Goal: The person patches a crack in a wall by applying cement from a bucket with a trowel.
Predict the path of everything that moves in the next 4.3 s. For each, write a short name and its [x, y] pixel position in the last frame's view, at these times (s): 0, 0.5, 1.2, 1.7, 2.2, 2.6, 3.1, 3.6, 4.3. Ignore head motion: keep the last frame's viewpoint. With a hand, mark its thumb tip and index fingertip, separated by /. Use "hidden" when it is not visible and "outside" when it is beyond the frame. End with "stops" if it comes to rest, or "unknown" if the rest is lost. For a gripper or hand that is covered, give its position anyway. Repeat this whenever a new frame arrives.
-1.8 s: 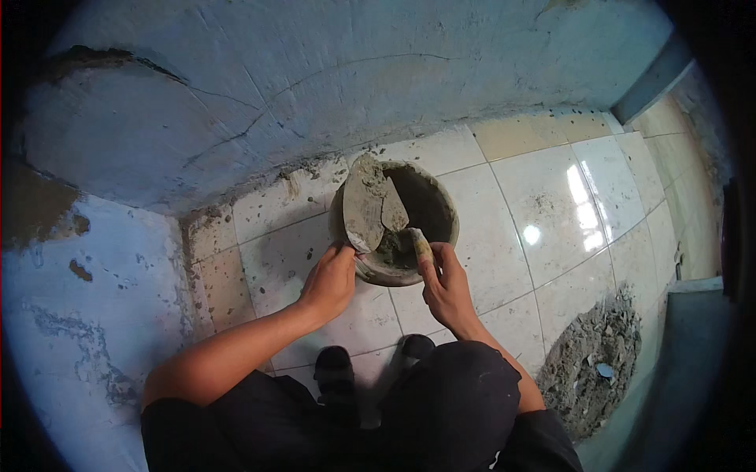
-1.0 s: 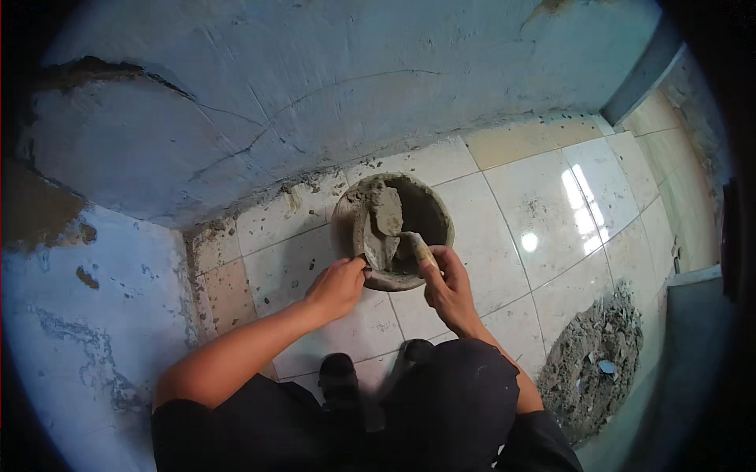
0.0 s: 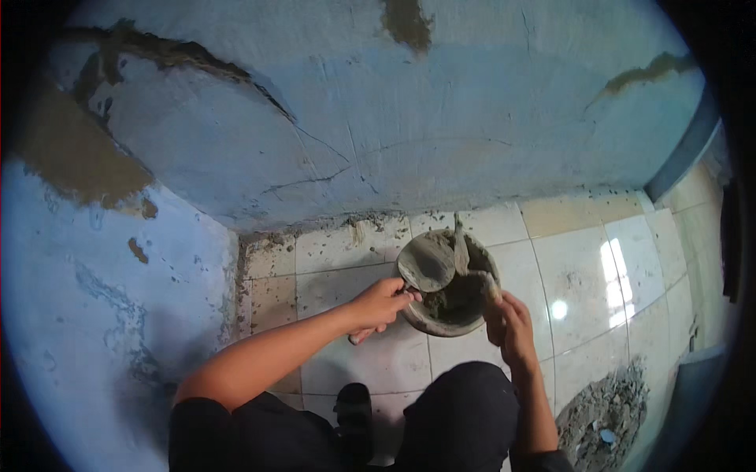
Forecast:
large rounded trowel with reddish handle: [422, 269] [399, 243] [410, 254] [400, 243] [379, 231] [381, 237] [401, 260] [408, 260] [430, 277]
small pointed trowel with wooden handle: [462, 260] [457, 244] [475, 268] [458, 262] [462, 234] [426, 246] [435, 245] [439, 257] [471, 269]
left hand: [411, 299]/[413, 301] [377, 278]/[387, 286] [390, 285]/[404, 293] [381, 280]/[395, 285] [365, 272]/[363, 277] [367, 280]/[370, 274] [378, 294]/[378, 289] [358, 288]/[364, 277] [378, 291]/[379, 287]
right hand: [497, 298]/[486, 297] [481, 294]/[486, 280] [488, 324]/[493, 309] [477, 319]/[478, 304] [471, 283]/[457, 296] [431, 290]/[413, 300] [432, 288]/[414, 295] [422, 295]/[406, 292] [448, 299]/[427, 286]

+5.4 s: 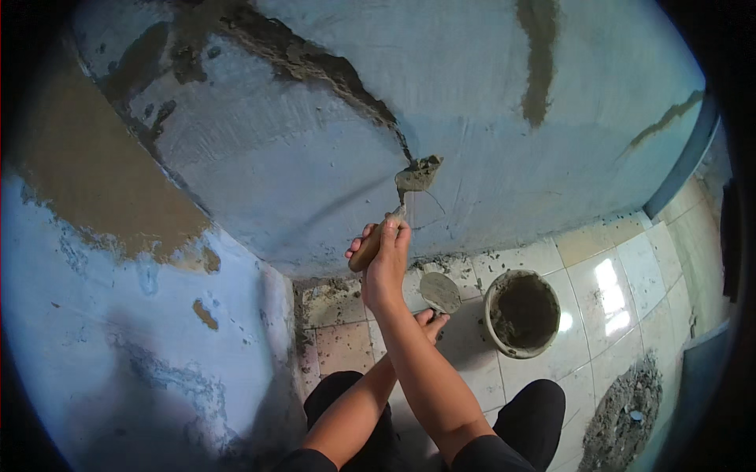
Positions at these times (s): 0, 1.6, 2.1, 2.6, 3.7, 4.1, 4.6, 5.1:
large rounded trowel with reddish handle: [439, 294] [434, 292] [439, 264] [454, 274] [473, 272] [496, 298] [468, 286] [444, 275]
small pointed trowel with wooden handle: [413, 179] [267, 178] [501, 265] [478, 285] [498, 291] [537, 270] [444, 199] [355, 125]
left hand: [442, 316]/[429, 326] [439, 314]/[439, 318] [437, 297]/[443, 300] [449, 303]/[445, 315] [467, 314]/[465, 309] [476, 330]/[475, 325] [451, 314]/[449, 304] [453, 313]/[452, 315]
right hand: [384, 219]/[376, 219] [286, 232]/[291, 223] [517, 293]/[513, 309] [506, 310]/[515, 315] [503, 317]/[489, 331] [530, 297]/[516, 310] [454, 239]/[433, 249] [380, 170]/[384, 170]

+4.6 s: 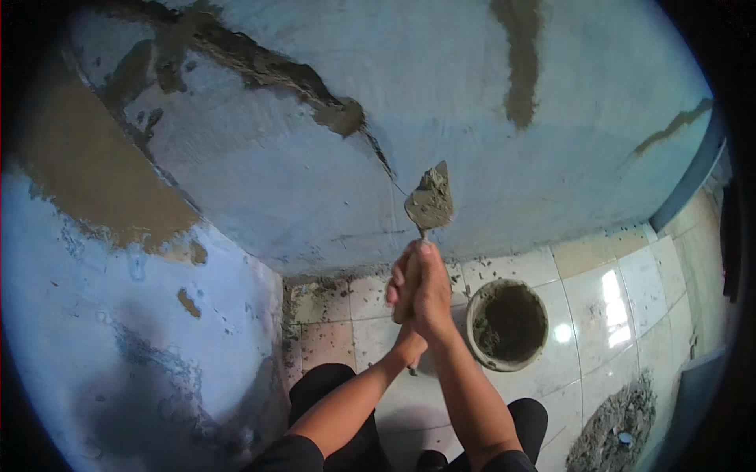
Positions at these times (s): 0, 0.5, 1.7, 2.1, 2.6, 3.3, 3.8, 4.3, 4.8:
large rounded trowel with reddish handle: [462, 295] [440, 282] [424, 286] [413, 367] [423, 293] [434, 291] [438, 293] [444, 288] [426, 293]
small pointed trowel with wooden handle: [429, 205] [347, 131] [373, 129] [346, 161] [362, 169] [359, 134] [387, 162] [360, 136] [382, 141]
left hand: [442, 322]/[442, 312] [446, 321]/[446, 323] [435, 312]/[435, 324] stops
right hand: [436, 247]/[416, 255] [368, 175]/[374, 175] [379, 168]/[389, 169] [363, 199]/[374, 194] [380, 203]/[390, 198] [349, 182]/[359, 183] [369, 200]/[373, 205] [356, 177]/[367, 181] [388, 178]/[403, 186]

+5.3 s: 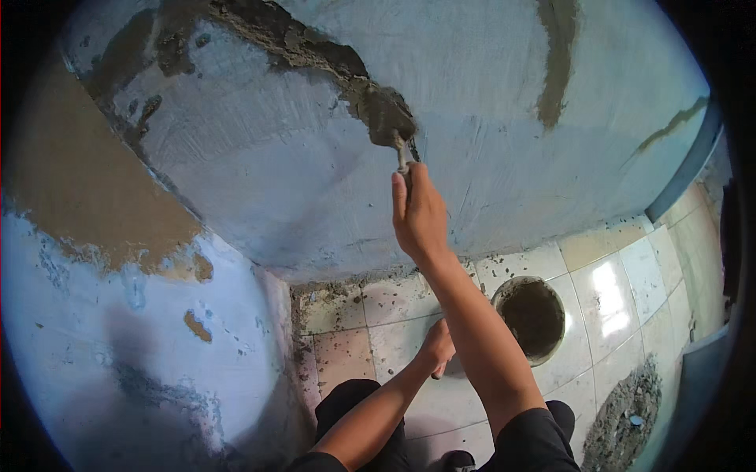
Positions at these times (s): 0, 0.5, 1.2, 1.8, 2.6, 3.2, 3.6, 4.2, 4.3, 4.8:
large rounded trowel with reddish handle: [438, 373] [434, 373] [465, 297] [454, 294] [458, 284] [475, 293] [487, 282] [531, 295] [535, 294] [529, 285]
small pointed trowel with wooden handle: [392, 126] [408, 132] [426, 170] [408, 152] [327, 201] [496, 298] [541, 278] [545, 298] [546, 301] [565, 279]
left hand: [467, 326]/[462, 331] [458, 327]/[456, 332] [456, 324]/[459, 327] [458, 329]/[455, 325] [459, 321]/[458, 330] [473, 322]/[467, 332] [479, 309]/[471, 325] [521, 317]/[504, 339] [525, 314]/[509, 338] [517, 313]/[501, 335]
right hand: [398, 176]/[409, 180] [404, 178]/[413, 183] [404, 206]/[408, 214] [400, 196]/[398, 210] [360, 227]/[375, 232] [519, 313]/[524, 330] [544, 316]/[544, 321] [530, 321]/[535, 306] [531, 324]/[537, 311] [574, 309]/[562, 317]

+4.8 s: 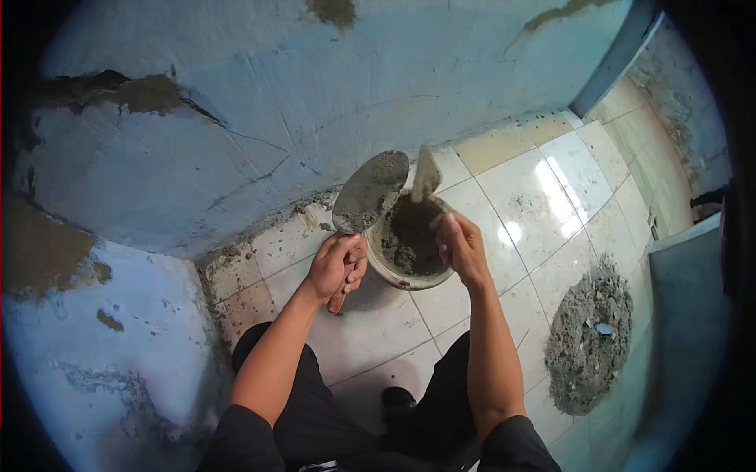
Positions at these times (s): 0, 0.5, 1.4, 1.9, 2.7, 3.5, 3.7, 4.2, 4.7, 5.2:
large rounded trowel with reddish handle: [366, 198] [361, 192] [313, 190] [321, 195] [314, 204] [211, 227] [221, 221] [225, 219] [206, 230] [203, 234]
small pointed trowel with wooden handle: [425, 182] [412, 217] [378, 211] [416, 182] [366, 178] [227, 98] [231, 95] [256, 87] [219, 110] [241, 104]
left hand: [357, 232]/[346, 261] [355, 223]/[350, 252] [322, 228]/[321, 242] [327, 233]/[330, 241] [313, 252]/[318, 269] [236, 245]/[246, 259] [243, 243]/[252, 258] [247, 243]/[255, 258] [230, 246]/[238, 256] [227, 247]/[236, 255]
right hand: [447, 214]/[436, 226] [430, 229]/[437, 261] [409, 233]/[411, 233] [413, 230]/[419, 223] [385, 205]/[387, 187] [239, 137]/[244, 143] [243, 131]/[251, 135] [271, 120]/[283, 118] [224, 156]/[235, 150] [243, 149]/[255, 152]

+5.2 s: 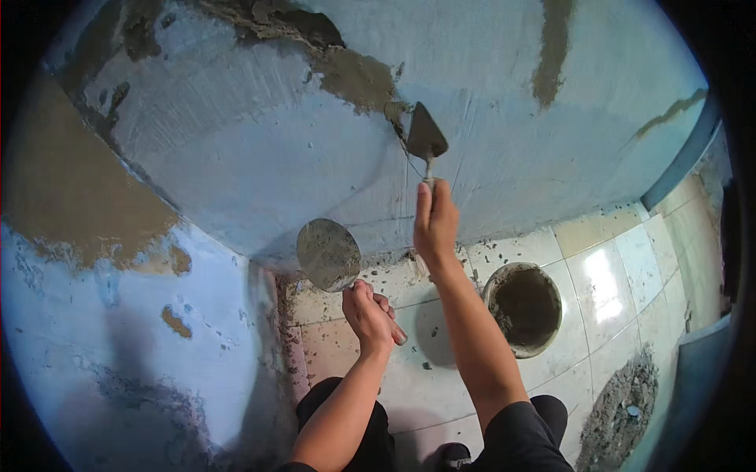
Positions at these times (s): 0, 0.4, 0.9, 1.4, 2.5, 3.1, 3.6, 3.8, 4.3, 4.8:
large rounded trowel with reddish handle: [331, 260] [342, 258] [339, 258] [339, 260] [347, 260] [350, 260] [355, 260] stops
small pointed trowel with wooden handle: [426, 138] [416, 144] [441, 143] [410, 138] [440, 155] [434, 153] [427, 161] [435, 165] [430, 176] [439, 161]
left hand: [360, 282]/[366, 293] [369, 279]/[374, 291] [366, 281]/[371, 291] [366, 283]/[372, 294] [373, 284]/[378, 298] [376, 285]/[380, 298] [379, 283]/[385, 298] [382, 285]/[387, 299] stops
right hand: [419, 187]/[425, 193] [424, 187]/[432, 196] [450, 184]/[459, 190] [415, 182]/[428, 189] [444, 193]/[456, 204] [438, 192]/[450, 204] [440, 196]/[453, 204] [443, 198]/[455, 209] [440, 207]/[452, 217] [444, 195]/[454, 207]

